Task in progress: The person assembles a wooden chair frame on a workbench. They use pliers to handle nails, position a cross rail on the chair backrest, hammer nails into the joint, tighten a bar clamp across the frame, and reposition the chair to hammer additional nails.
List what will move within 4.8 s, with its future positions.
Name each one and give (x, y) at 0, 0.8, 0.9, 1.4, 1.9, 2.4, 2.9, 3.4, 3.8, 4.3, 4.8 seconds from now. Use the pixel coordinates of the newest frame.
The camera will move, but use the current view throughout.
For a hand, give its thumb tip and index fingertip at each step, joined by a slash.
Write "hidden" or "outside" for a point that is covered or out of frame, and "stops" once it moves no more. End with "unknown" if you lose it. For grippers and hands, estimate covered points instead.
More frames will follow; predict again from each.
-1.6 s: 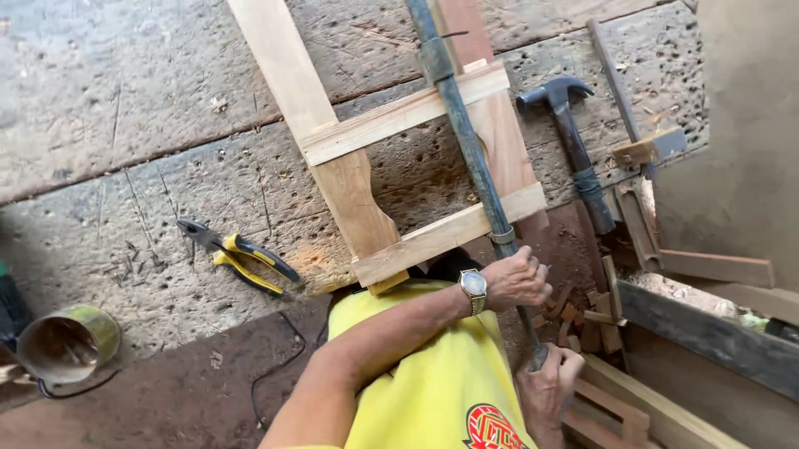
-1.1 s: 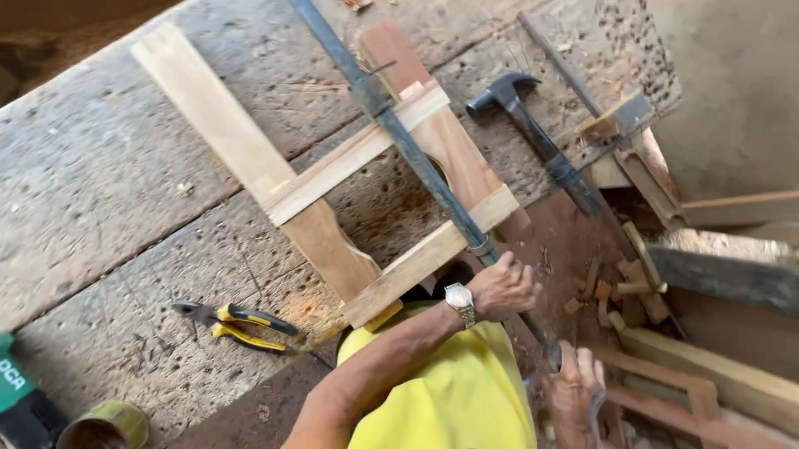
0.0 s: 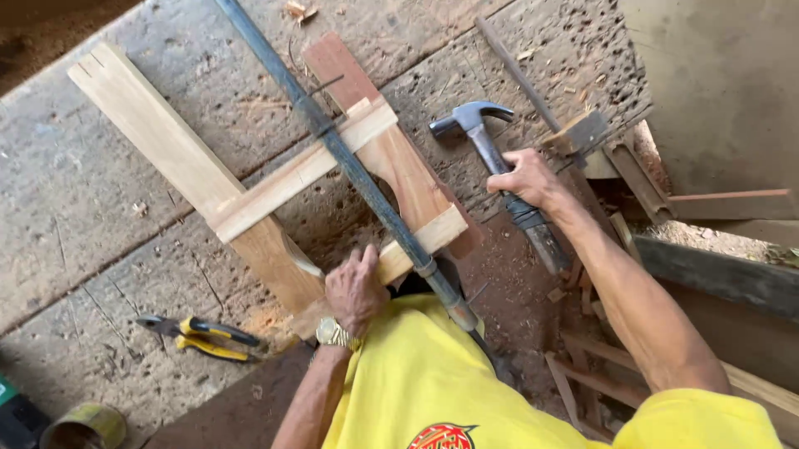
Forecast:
claw hammer: (494, 165) (495, 282) (499, 280) (479, 217) (432, 166) (450, 187) (539, 250) (536, 268) (494, 283) (497, 289) (506, 294)
left hand: (373, 284)/(370, 263) (369, 288)/(369, 266) (370, 291)/(369, 267) (365, 289)/(371, 272) (374, 292)/(370, 268) (380, 290)/(372, 264) (209, 352)/(205, 360) (74, 371)/(73, 373) (69, 358)/(76, 365) (74, 370)/(81, 377) (64, 373)/(48, 367)
right hand: (483, 191)/(499, 185) (491, 277)/(491, 311) (494, 283)/(492, 318) (469, 222)/(465, 252) (428, 180)/(433, 188) (440, 199)/(451, 212) (502, 270)/(520, 272) (459, 297)/(474, 300) (445, 308)/(466, 315) (454, 304)/(480, 319) (477, 308)/(499, 320)

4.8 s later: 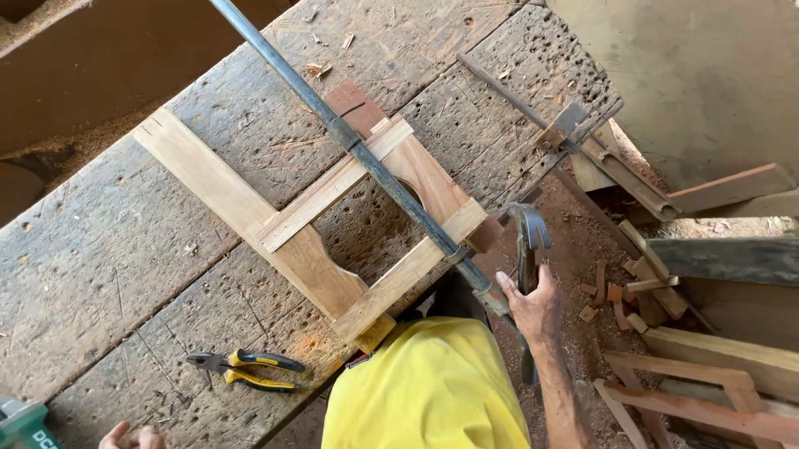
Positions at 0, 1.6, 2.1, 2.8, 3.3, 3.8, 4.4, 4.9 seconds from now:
claw hammer: (527, 268) hidden hidden (499, 164) (434, 150) (451, 144) (434, 138) (423, 140)
left hand: (143, 414)/(129, 411) (395, 134)/(380, 120) (391, 133)/(382, 127) (384, 133)/(372, 121) (374, 132)/(371, 121) (393, 140)/(367, 117) (407, 141)/(362, 130) (413, 145)/(366, 130)

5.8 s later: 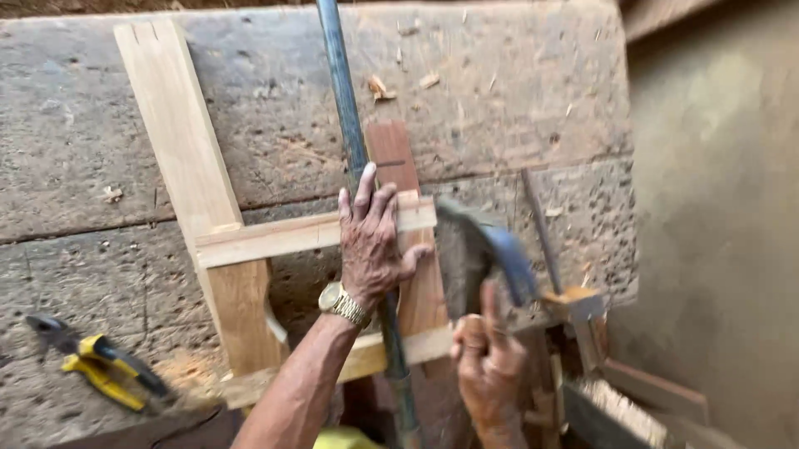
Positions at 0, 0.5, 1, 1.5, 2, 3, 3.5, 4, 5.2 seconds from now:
claw hammer: (474, 268) (521, 285) (473, 252) (446, 234) (456, 249) (433, 247) hidden hidden (521, 272)
left hand: (435, 240)/(399, 189) (432, 235)/(397, 183) (431, 238)/(395, 187) (430, 236)/(394, 183) (430, 238)/(393, 184) (425, 242)/(386, 190) (173, 334)/(163, 337) (35, 348)/(33, 352) outside
right hand: (470, 319)/(490, 282) (475, 323)/(507, 301) (458, 296)/(468, 267) (444, 284)/(456, 251) (452, 298)/(467, 265) (440, 291)/(442, 253) unknown

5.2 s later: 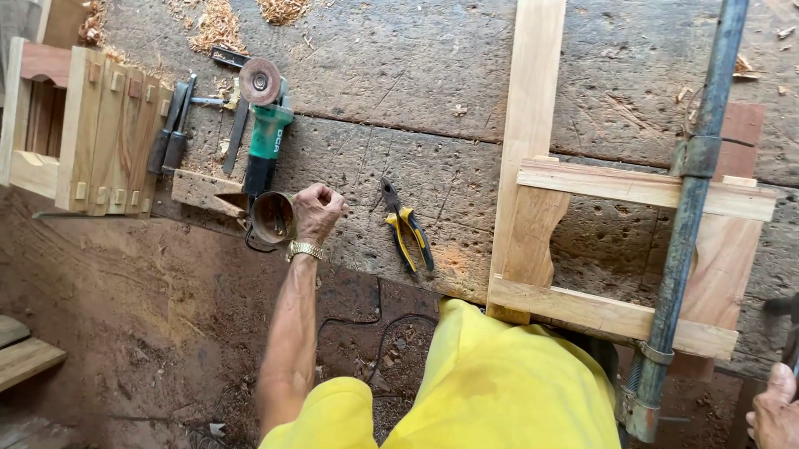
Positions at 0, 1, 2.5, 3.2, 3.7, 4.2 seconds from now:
claw hammer: (789, 339) (793, 358) outside outside (798, 277) outside
small nail: (335, 200) (340, 197) (786, 196) (778, 196) (762, 196) hidden
left hand: (338, 196)/(334, 208) (337, 194)/(333, 190) (792, 199)/(796, 198) (768, 204)/(782, 192) (749, 196)/(777, 180) (758, 205)/(776, 168)
right hand: (785, 362)/(764, 398) (771, 378)/(757, 391) (796, 398)/outside (795, 392)/outside (764, 319)/outside (787, 325)/outside

